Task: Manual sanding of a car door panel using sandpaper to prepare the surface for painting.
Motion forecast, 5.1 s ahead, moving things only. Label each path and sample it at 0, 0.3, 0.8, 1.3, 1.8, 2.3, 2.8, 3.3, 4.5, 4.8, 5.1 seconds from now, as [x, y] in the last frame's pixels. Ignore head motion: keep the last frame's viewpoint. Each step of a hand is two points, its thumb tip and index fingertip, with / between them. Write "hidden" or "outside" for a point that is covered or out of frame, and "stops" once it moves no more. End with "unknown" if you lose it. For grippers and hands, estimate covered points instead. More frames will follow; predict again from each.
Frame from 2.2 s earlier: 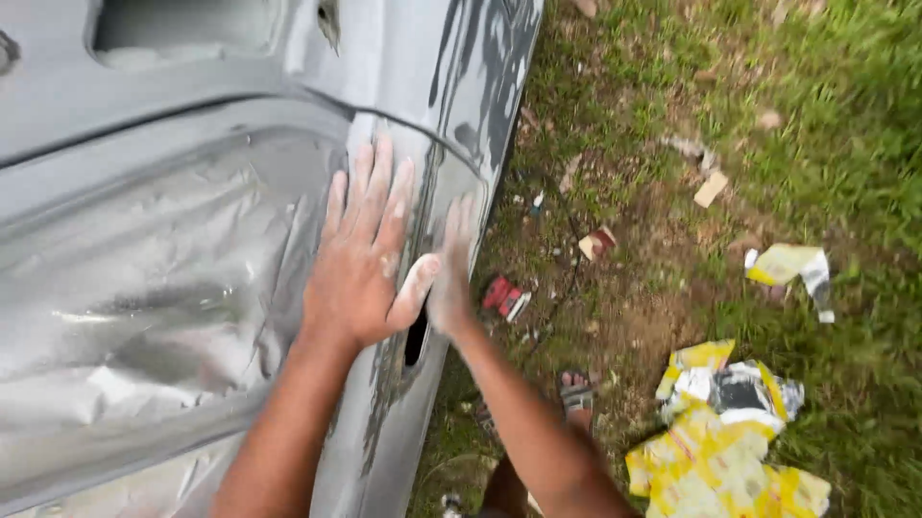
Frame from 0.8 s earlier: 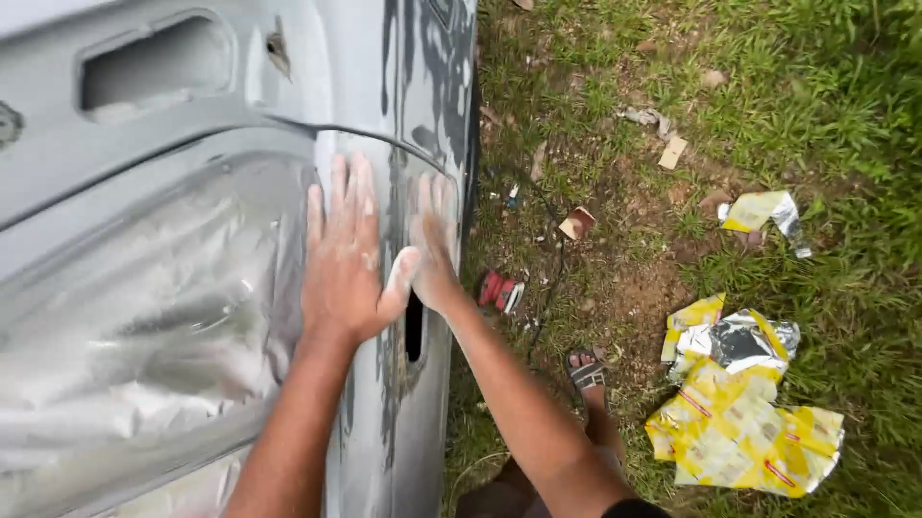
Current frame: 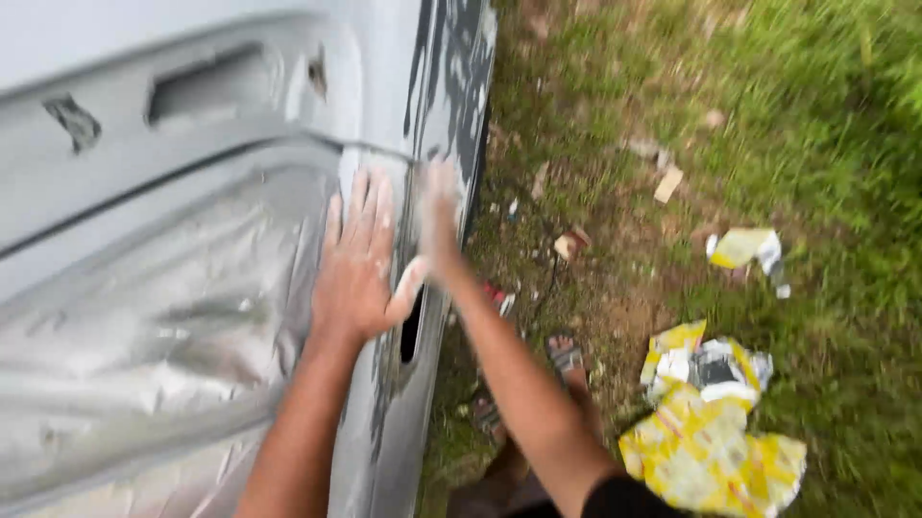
small gray-purple piece of sandpaper: [442, 194] [449, 195] [440, 267] [432, 332] outside outside outside outside outside outside outside
left hand: [422, 272]/[385, 194] [425, 266]/[385, 188] [424, 263]/[374, 187] [423, 268]/[382, 195] [457, 517]/[458, 488] outside outside outside outside outside outside
right hand: [420, 201]/[430, 165] [415, 179]/[433, 140] [447, 226]/[453, 197] [419, 315]/[437, 286] [491, 489]/[475, 485] outside outside outside outside outside outside

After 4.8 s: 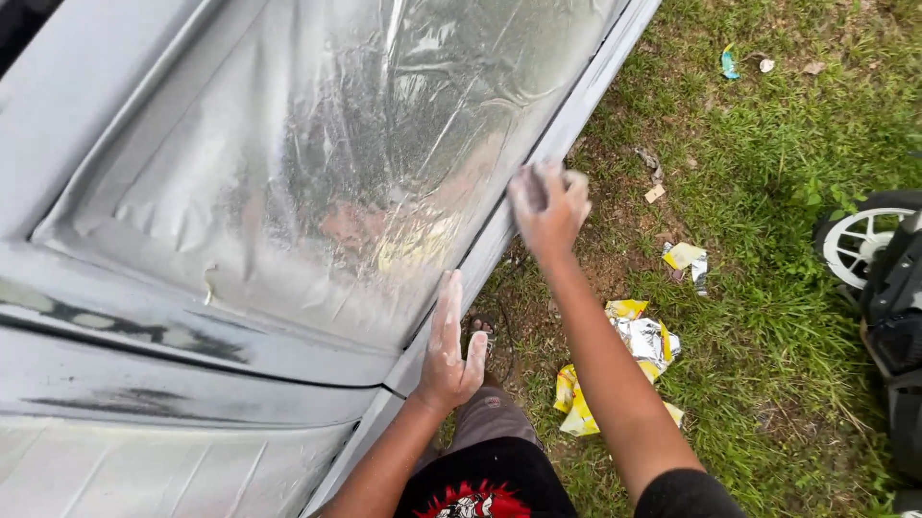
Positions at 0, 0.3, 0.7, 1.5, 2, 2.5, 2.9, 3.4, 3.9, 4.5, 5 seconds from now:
small gray-purple piece of sandpaper: [536, 191] [511, 236] [536, 192] [546, 177] [503, 237] [515, 208] [534, 192] [579, 102] [591, 86] [546, 169] [520, 198]
left hand: [485, 331]/[463, 285] [506, 290]/[490, 247] [518, 282]/[494, 241] [507, 296]/[474, 250] [509, 295]/[478, 246] [512, 300]/[478, 250] [516, 294]/[481, 246] [564, 233]/[543, 182] [567, 226]/[538, 173] [536, 275]/[508, 230] [502, 309]/[478, 260]
right hand: [521, 187]/[537, 176] [511, 248]/[500, 204] [545, 220]/[523, 199] [555, 204]/[533, 204] [521, 244]/[495, 230] [538, 217]/[507, 211] [548, 199]/[526, 191] [594, 97]/[574, 109] [608, 107]/[584, 92] [557, 190]/[535, 172] [539, 219]/[516, 201]

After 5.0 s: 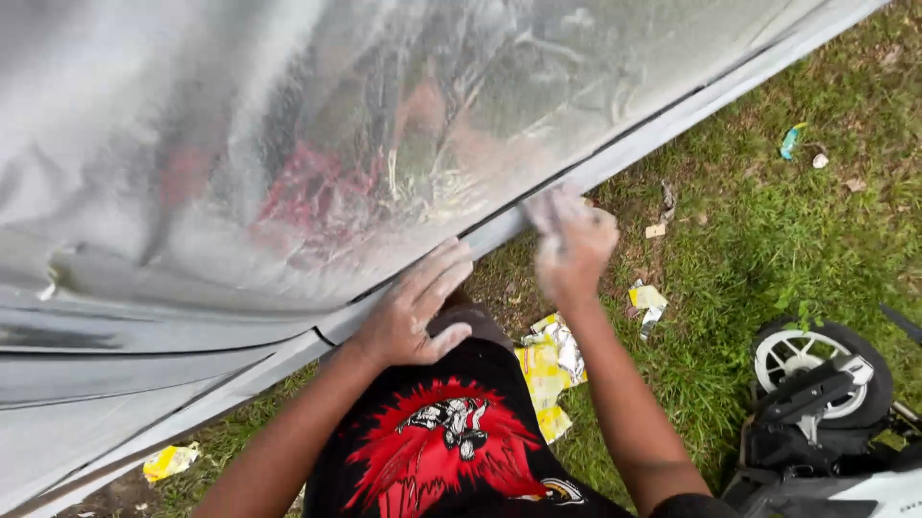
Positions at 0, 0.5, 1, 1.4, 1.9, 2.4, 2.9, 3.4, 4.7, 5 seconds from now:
small gray-purple piece of sandpaper: [547, 211] [553, 214] [569, 201] [458, 281] [478, 250] [423, 302] [379, 336] [580, 275] hidden hidden
left hand: [476, 334]/[476, 271] [474, 335]/[473, 265] [471, 351]/[468, 282] [442, 362]/[438, 286] [380, 373]/[393, 284] [352, 384]/[381, 289] [341, 386]/[370, 289] [423, 356]/[431, 282] [498, 336]/[506, 223] [501, 342]/[506, 227]
right hand: [556, 243]/[542, 212] [562, 239]/[549, 207] [576, 240]/[564, 213] [478, 295]/[481, 267] [467, 288]/[466, 257] [413, 330]/[406, 300] [392, 348]/[383, 315] [563, 284]/[570, 274] [548, 200]/[582, 182] [597, 184]/[616, 164]

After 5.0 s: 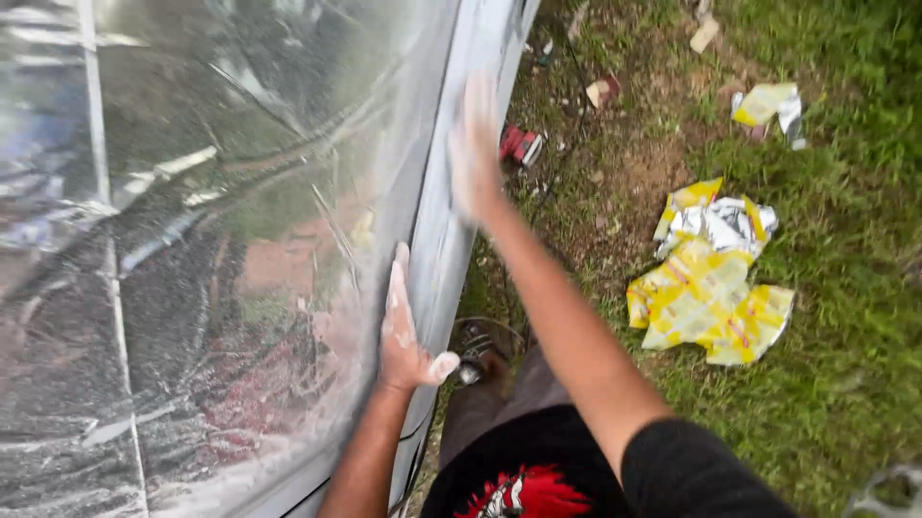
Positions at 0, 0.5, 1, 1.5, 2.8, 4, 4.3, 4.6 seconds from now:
left hand: [464, 368]/[395, 263] [462, 361]/[403, 268] [492, 309]/[422, 218] [489, 308]/[423, 217] [490, 307]/[429, 216] [491, 320]/[422, 218] stops
right hand: [459, 136]/[469, 94] [456, 126]/[475, 92] [474, 77]/[488, 42] [464, 73]/[481, 27] [461, 99]/[476, 48] [440, 204]/[454, 145] [470, 63]/[482, 14] [453, 157]/[461, 104]

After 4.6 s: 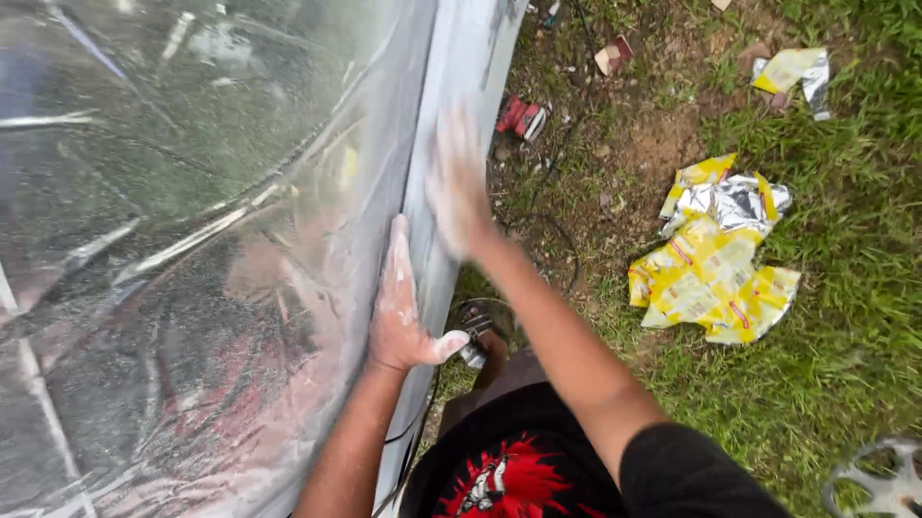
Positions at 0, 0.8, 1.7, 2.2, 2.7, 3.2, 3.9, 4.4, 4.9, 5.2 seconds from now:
small gray-purple piece of sandpaper: hidden [442, 241] [436, 225] [447, 215] [459, 204] [471, 193] [451, 123] [477, 88] [464, 104] [456, 114]
left hand: [474, 347]/[404, 236] [464, 341]/[396, 240] [479, 313]/[400, 205] [498, 241]/[409, 117] [495, 239]/[407, 117] [491, 233]/[409, 122] [468, 226]/[386, 118] [473, 233]/[391, 126] [476, 230]/[389, 120] [491, 238]/[397, 123]
right hand: [438, 165]/[446, 109] [431, 237]/[436, 180] [423, 226]/[432, 181] [444, 152]/[450, 103] [482, 150]/[476, 107] [483, 173]/[482, 165] [462, 68]/[469, 109] [481, 45]/[485, 71] outside/[501, 12] [472, 60]/[476, 98]

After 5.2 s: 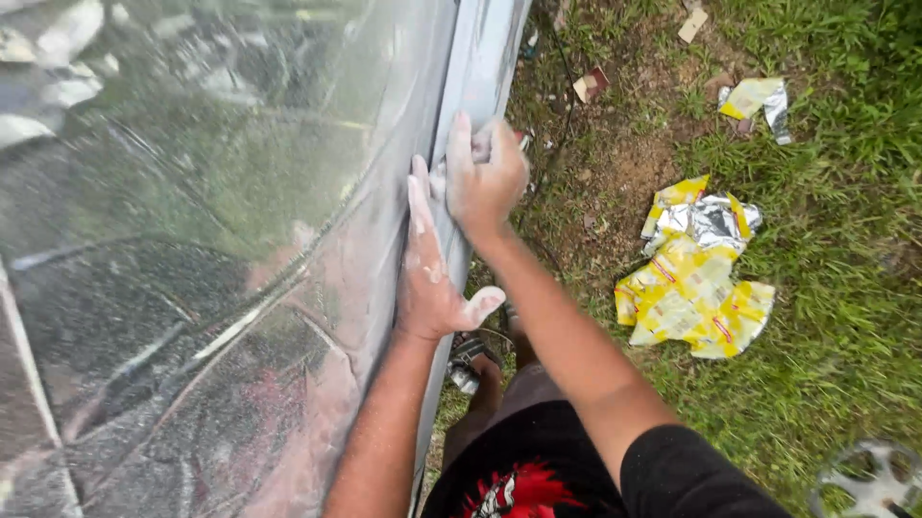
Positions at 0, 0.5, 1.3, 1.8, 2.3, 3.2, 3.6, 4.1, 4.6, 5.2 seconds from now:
small gray-purple piece of sandpaper: [461, 164] [473, 125] [457, 152] [469, 172] [490, 106] [461, 161] [462, 174] [452, 206] [454, 256] [428, 366]
left hand: [508, 294]/[410, 182] [502, 290]/[414, 180] [507, 285]/[414, 174] [519, 293]/[420, 175] [510, 292]/[420, 180] [472, 445]/[397, 367] [473, 451]/[397, 373] [456, 468]/[376, 385] [448, 479]/[374, 393] [447, 481]/[369, 392]
right hand: [476, 113]/[481, 149] [479, 83]/[485, 118] [471, 92]/[482, 138] [482, 115]/[488, 156] [483, 71]/[489, 112] [467, 149]/[474, 162] [479, 158]/[479, 184] [473, 203]/[466, 223] [456, 256]/[456, 269] [442, 336]/[433, 356]

